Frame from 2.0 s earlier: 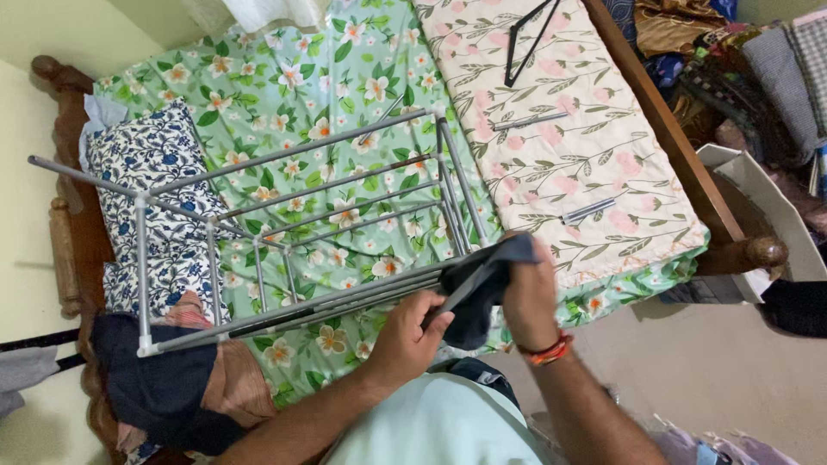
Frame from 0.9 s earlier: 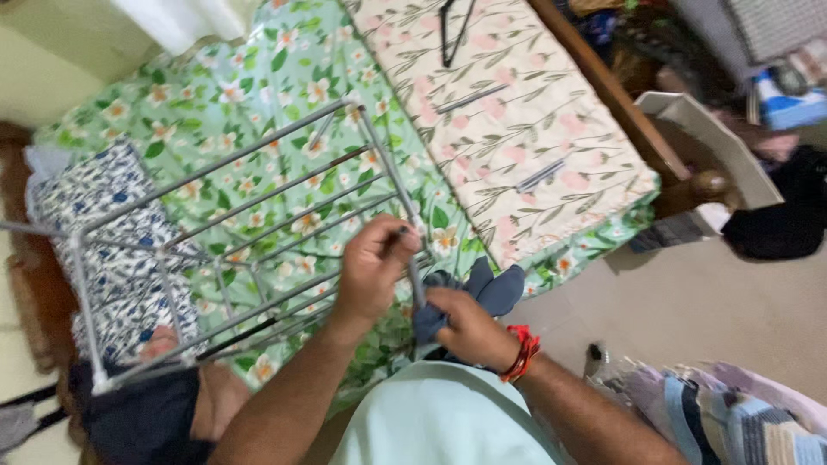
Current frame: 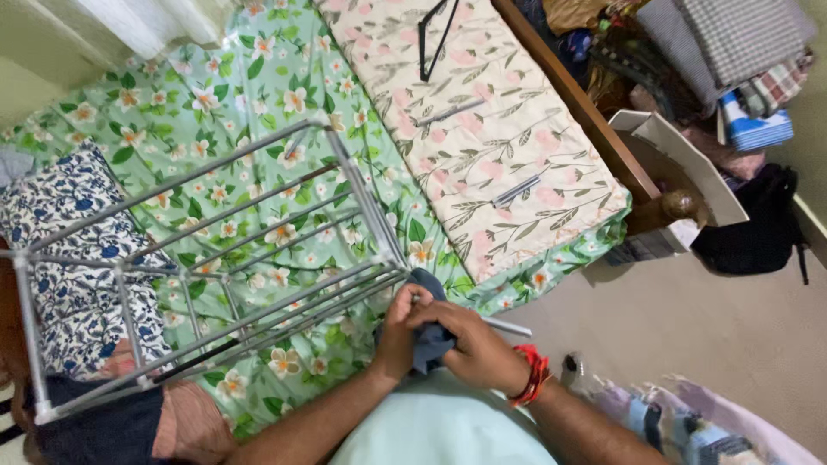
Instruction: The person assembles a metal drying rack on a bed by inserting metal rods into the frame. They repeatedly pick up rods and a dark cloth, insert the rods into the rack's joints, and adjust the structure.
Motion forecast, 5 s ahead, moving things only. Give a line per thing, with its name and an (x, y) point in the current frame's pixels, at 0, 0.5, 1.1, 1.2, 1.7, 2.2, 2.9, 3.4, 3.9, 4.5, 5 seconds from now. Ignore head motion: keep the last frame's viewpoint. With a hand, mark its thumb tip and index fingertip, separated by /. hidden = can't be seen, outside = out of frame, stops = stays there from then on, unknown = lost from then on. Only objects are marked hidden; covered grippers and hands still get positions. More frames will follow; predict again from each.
gray metal drying rack frame: (207, 269) (207, 269) (207, 269) (207, 269) (207, 269) (207, 269) (207, 269) (207, 269) (207, 269) (249, 264) (217, 277)
dark blue wiping cloth: (424, 325) (472, 279) (452, 272) (453, 273) (468, 268) (419, 325) (294, 398) (252, 382) (178, 354) (120, 384) (128, 383)
short gray metal rod: (478, 319) (475, 254) (516, 206) (518, 201) (517, 210) stops
left hand: (424, 298)/(428, 300) (445, 260)/(442, 258) (438, 270)/(440, 275) (438, 271)/(440, 277) (444, 271)/(445, 276) (408, 305)/(407, 308) (298, 409)/(276, 396) (194, 410)/(190, 408) (30, 275)/(9, 263) (67, 240)/(70, 234) (30, 245)/(30, 259)
right hand: (437, 345)/(412, 322) (510, 258)/(494, 250) (528, 198)/(530, 197) (533, 192)/(533, 189) (503, 215)/(499, 214) (451, 348)/(425, 336) (342, 362)/(334, 353) (283, 355)/(271, 340) (119, 287)/(120, 279) (78, 333)/(90, 326) (80, 357)/(85, 347)

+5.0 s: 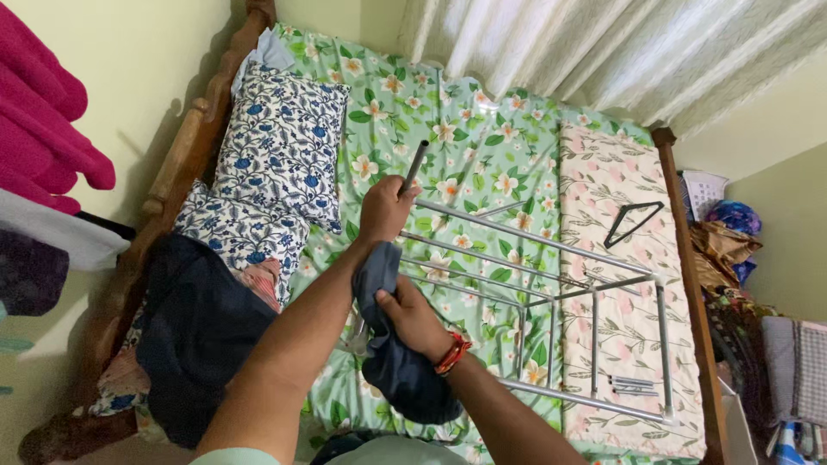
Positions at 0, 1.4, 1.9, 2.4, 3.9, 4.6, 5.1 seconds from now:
dark blue wiping cloth: (398, 342) (573, 448) outside outside outside outside outside
short gray metal rod: (413, 169) (624, 439) outside outside outside (674, 461) (623, 416)
left hand: (420, 189)/(404, 195) (552, 444)/(559, 426) outside outside outside outside (624, 430)/(616, 427)
right hand: (380, 293)/(376, 284) (579, 433)/(569, 420) outside outside outside outside/(697, 464) outside

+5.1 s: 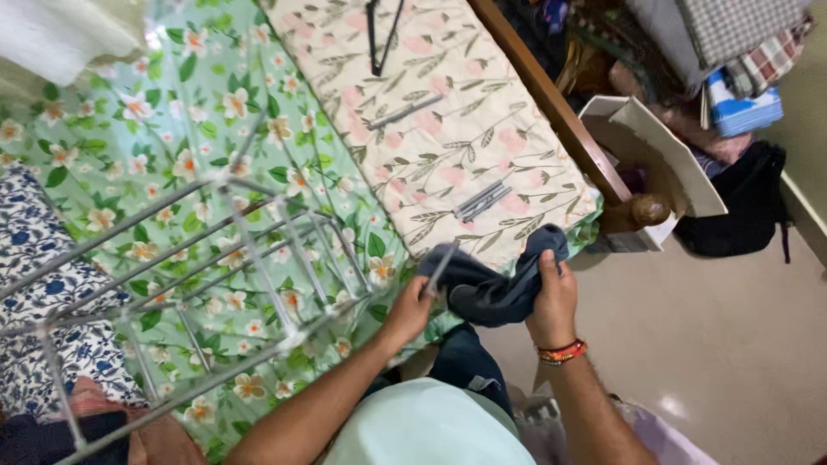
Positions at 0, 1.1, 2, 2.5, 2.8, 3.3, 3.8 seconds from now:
gray metal drying rack frame: (168, 323) (168, 323) (168, 323) (168, 323) (114, 333) (133, 325) (133, 322)
dark blue wiping cloth: (494, 284) (529, 266) (387, 305) (377, 281) stops
short gray metal rod: (439, 270) (490, 212) stops
gray metal rod with rusty tip: (256, 258) (256, 258) (256, 258) (256, 258) (226, 267) (232, 267) (233, 252)
left hand: (432, 290)/(431, 288) (449, 229)/(442, 214) (365, 345)/(368, 340) (319, 362)/(326, 354) (314, 326)/(299, 321) (326, 329)/(313, 336) (338, 333)/(323, 336)
right hand: (548, 252)/(533, 253) (544, 285)/(532, 285) (444, 258)/(441, 252) (401, 251)/(413, 237) (329, 255)/(323, 273) (312, 265)/(317, 286) (307, 238)/(314, 259)

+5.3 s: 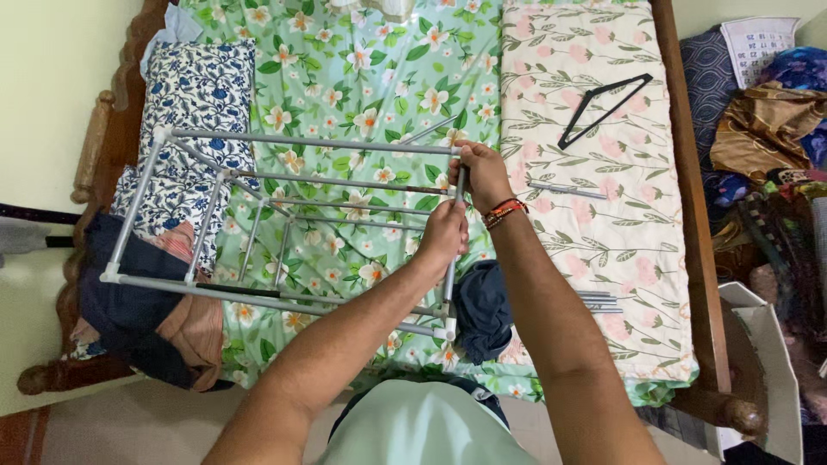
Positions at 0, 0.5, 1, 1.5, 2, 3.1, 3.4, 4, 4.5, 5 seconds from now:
dark blue wiping cloth: (483, 310) (483, 310) (483, 310) (488, 299) (526, 317) (543, 381) (544, 367) (604, 369) (568, 351) (552, 379)
gray metal rod with rusty tip: (455, 232) (452, 250) (427, 240) (454, 280) (511, 337) (529, 329) (542, 363) (540, 324) (549, 334) (538, 363)
left hand: (460, 201)/(464, 211) (462, 218)/(474, 227) (423, 219)/(438, 223) (457, 279)/(474, 275) (516, 337)/(529, 335) (537, 364)/(543, 347) (545, 392)/(550, 379) (543, 347)/(531, 353) (546, 352)/(548, 347) (542, 349)/(521, 350)
right hand: (464, 146)/(456, 143) (476, 141)/(469, 137) (511, 211)/(501, 215) (489, 307)/(497, 298) (537, 328)/(533, 309) (559, 380)/(543, 381) (583, 350)/(565, 342) (629, 341)/(600, 308) (597, 348)/(560, 305) (557, 340)/(540, 336)

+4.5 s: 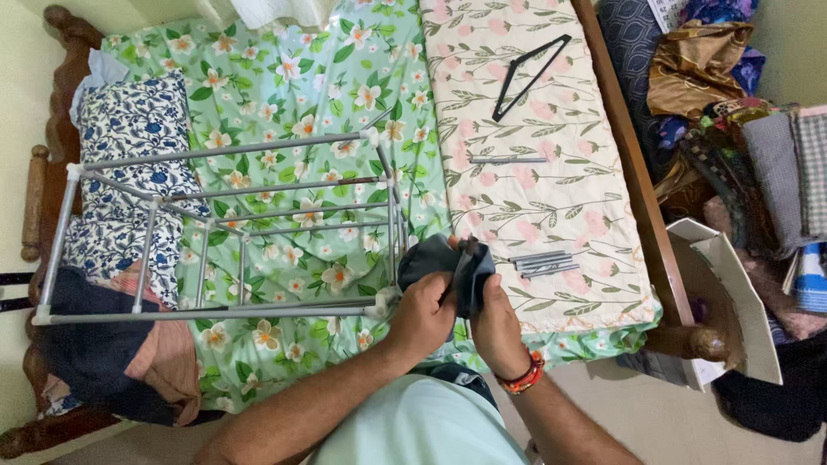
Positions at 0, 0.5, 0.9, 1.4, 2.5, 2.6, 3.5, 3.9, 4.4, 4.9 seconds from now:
dark blue wiping cloth: (450, 271) (458, 308) (435, 304) (438, 301) (441, 317) (439, 313) (425, 325) (419, 342) (467, 313) (478, 270)
gray metal rod with rusty tip: (461, 274) (463, 305) (444, 268) (437, 255) (399, 221) (407, 231) (420, 306) (351, 279) (472, 301) (493, 286)
left hand: (457, 289)/(459, 284) (452, 286)/(436, 293) (446, 220)/(442, 226) (443, 230)/(429, 236) (410, 220)/(401, 224) (420, 232)/(407, 238) (423, 253)/(407, 254) (331, 225)/(337, 224) (483, 324)/(484, 315) (458, 253)/(461, 257)
right hand: (494, 272)/(463, 244) (471, 278)/(459, 280) (449, 296)/(446, 304) (438, 274)/(437, 276) (437, 305)/(440, 318) (434, 303)/(435, 317) (422, 300)/(423, 309) (451, 324)/(448, 337) (533, 275)/(503, 277) (498, 272)/(497, 255)

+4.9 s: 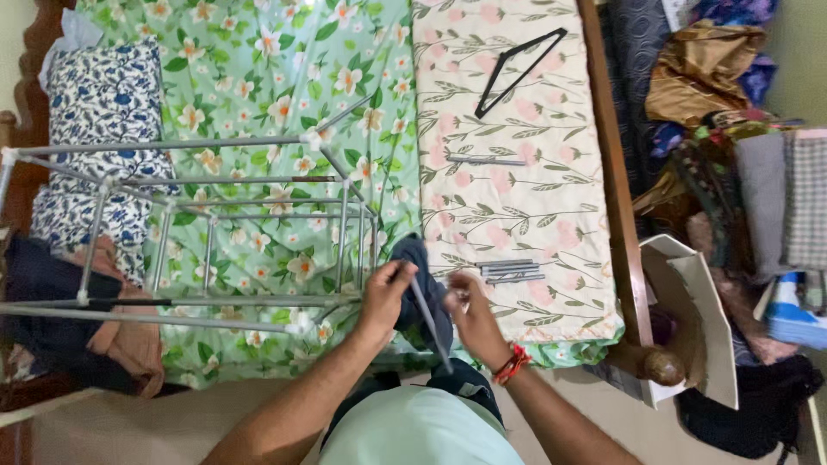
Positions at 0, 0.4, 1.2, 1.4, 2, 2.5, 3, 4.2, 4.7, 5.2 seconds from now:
dark blue wiping cloth: (420, 294) (431, 274) (424, 277) (427, 275) (415, 281) (375, 340) (314, 390) (320, 323) stops
gray metal rod with rusty tip: (428, 318) (469, 235) (484, 148) (485, 142) (480, 165) stops
left hand: (411, 268)/(416, 271) (403, 262)/(406, 260) (405, 315)/(409, 322) (409, 317)/(413, 316) (406, 322)/(415, 309) (356, 384)/(355, 380) (299, 414)/(295, 411) (302, 320)/(305, 307) stops
right hand: (448, 293)/(451, 274) (485, 274)/(482, 279) (505, 166)/(498, 159) (506, 161)/(505, 146) (422, 323)/(408, 307) (395, 367)/(409, 364) (352, 384)/(344, 367) (318, 335)/(309, 297) (316, 316)/(304, 303) (320, 317)/(312, 303)

